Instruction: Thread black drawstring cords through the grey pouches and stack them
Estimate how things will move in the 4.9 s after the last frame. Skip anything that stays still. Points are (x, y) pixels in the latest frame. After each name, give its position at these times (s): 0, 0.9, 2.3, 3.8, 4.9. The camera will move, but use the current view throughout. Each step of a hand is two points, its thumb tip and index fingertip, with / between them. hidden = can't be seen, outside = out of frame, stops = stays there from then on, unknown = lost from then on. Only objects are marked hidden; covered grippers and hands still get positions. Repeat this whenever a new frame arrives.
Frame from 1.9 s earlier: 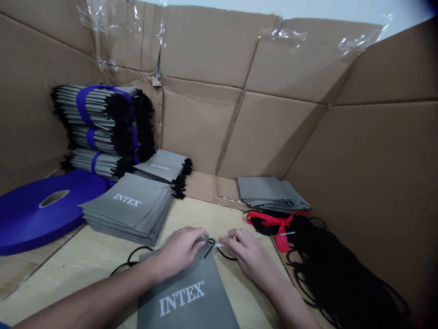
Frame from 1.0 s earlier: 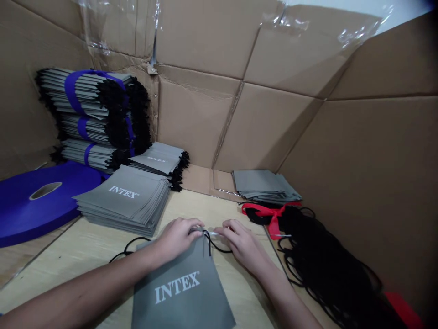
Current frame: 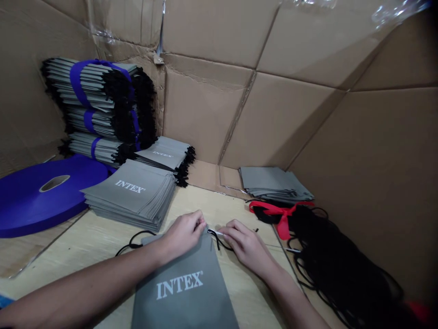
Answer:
grey INTEX pouch: (181, 281) (181, 278) (186, 267) (184, 274) (185, 275)
black drawstring cord: (214, 234) (210, 231) (211, 225) (216, 231) (217, 231)

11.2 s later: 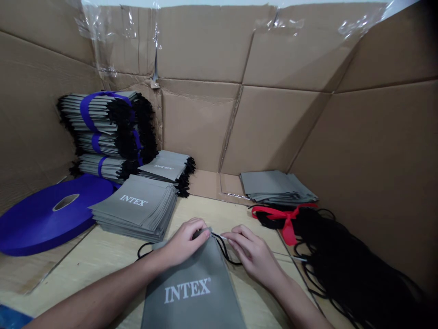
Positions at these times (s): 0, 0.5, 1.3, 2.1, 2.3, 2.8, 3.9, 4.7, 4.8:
black drawstring cord: (218, 238) (217, 239) (211, 246) (215, 246) (215, 244) (214, 246) (214, 248) stops
thin white-tipped threading needle: (264, 250) (263, 250) (263, 249) (262, 253) (265, 258) (263, 256) (267, 265) (260, 250) (261, 246)
left hand: (210, 230)/(204, 238) (211, 230)/(205, 239) (211, 244)/(207, 248) (209, 242)/(208, 246) (210, 242)/(208, 245) (209, 245)/(208, 249) (210, 245)/(208, 247) (208, 250)/(209, 253) (209, 251)/(209, 253)
right hand: (232, 241)/(221, 238) (232, 242)/(221, 238) (226, 245)/(219, 243) (227, 243)/(221, 249) (226, 244)/(220, 250) (227, 246)/(225, 253) (227, 248)/(222, 254) (223, 247)/(224, 256) (227, 246)/(226, 257)

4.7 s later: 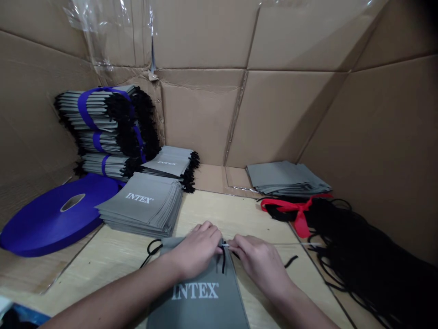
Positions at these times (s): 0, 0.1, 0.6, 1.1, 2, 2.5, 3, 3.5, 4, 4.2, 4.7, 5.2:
grey INTEX pouch: (196, 290) (201, 289) (193, 290) (195, 288) (199, 285) (199, 291) (196, 287) (198, 287) (201, 289) (201, 294) (197, 290) (206, 287)
black drawstring cord: (223, 247) (225, 247) (225, 243) (224, 246) (223, 245) (224, 245) (223, 242) (225, 248) (223, 243) (221, 244) (223, 251) (233, 251)
thin white-tipped threading needle: (274, 245) (274, 241) (282, 256) (277, 257) (284, 267) (280, 257) (281, 265) (283, 265) (284, 263) (284, 261) (283, 259) (288, 268)
left hand: (219, 247)/(219, 249) (220, 247)/(220, 249) (221, 245)/(217, 242) (218, 243)/(217, 242) (220, 242)/(219, 247) (220, 241)/(217, 250) (216, 244)/(217, 246) (220, 246)/(219, 249) (222, 233)/(215, 247) (221, 234)/(213, 247) (223, 240)/(221, 250) (220, 245)/(227, 249)
right hand: (234, 243)/(235, 252) (238, 242)/(238, 252) (234, 242)/(233, 250) (231, 243)/(230, 250) (231, 244)/(234, 252) (232, 243)/(232, 250) (229, 244)/(230, 252) (230, 245)/(229, 253) (233, 242)/(231, 251) (231, 244)/(232, 252) (235, 246)/(231, 254) (239, 244)/(241, 260)

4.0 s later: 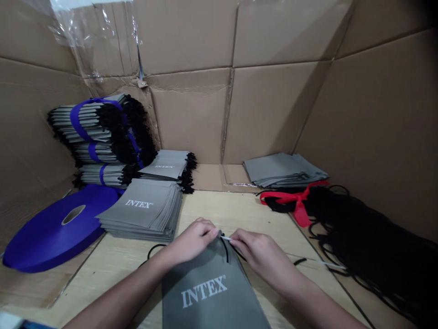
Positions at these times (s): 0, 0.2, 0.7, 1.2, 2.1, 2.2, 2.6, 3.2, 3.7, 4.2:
grey INTEX pouch: (205, 288) (206, 293) (201, 289) (211, 285) (203, 286) (203, 286) (203, 288) (206, 288) (213, 279) (211, 298)
black drawstring cord: (224, 240) (222, 241) (224, 248) (234, 247) (230, 241) (231, 245) (228, 247) (229, 246) (234, 254) (231, 251)
thin white-tipped threading needle: (285, 253) (285, 252) (283, 250) (289, 259) (284, 260) (284, 261) (295, 269) (297, 263) (242, 250) (304, 269)
left hand: (222, 230)/(217, 245) (221, 232)/(215, 245) (224, 237)/(223, 247) (221, 243)/(228, 246) (224, 236)/(220, 242) (225, 239)/(222, 244) (225, 240)/(223, 248) (223, 241)/(223, 246) (225, 241)/(224, 242) (224, 246)/(225, 253)
right hand: (234, 238)/(233, 248) (232, 240)/(234, 248) (236, 242)/(233, 250) (240, 239)/(243, 255) (235, 240)/(234, 249) (236, 241)/(239, 259) (235, 246)/(240, 262) (242, 244)/(242, 256) (238, 245)/(242, 262) (246, 257)/(236, 254)

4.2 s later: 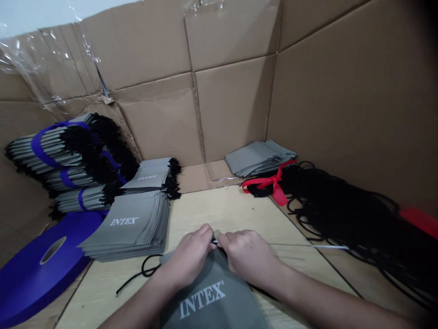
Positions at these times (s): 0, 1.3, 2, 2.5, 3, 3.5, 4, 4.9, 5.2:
grey INTEX pouch: (204, 296) (204, 285) (205, 291) (202, 297) (210, 275) (207, 273) (214, 268) (209, 266) (213, 268)
black drawstring cord: (218, 245) (223, 234) (221, 235) (224, 237) (233, 223) (232, 227) (252, 257) (243, 219) (244, 223)
thin white-tipped threading needle: (281, 244) (252, 215) (227, 223) (223, 228) hidden hidden hidden hidden hidden
left hand: (211, 242)/(213, 249) (212, 232)/(212, 238) (214, 231)/(214, 239) (212, 231)/(216, 233) (204, 228)/(204, 223) (196, 228)/(194, 227) (188, 222)/(188, 233) (183, 221)/(183, 234) (183, 221)/(184, 234)
right hand: (232, 247)/(223, 247) (228, 224)/(231, 228) (236, 218)/(232, 227) (235, 223)/(227, 231) (238, 214)/(232, 222) (229, 217)/(231, 225) (236, 214)/(239, 216) (232, 214)/(239, 217) (236, 214)/(233, 212)

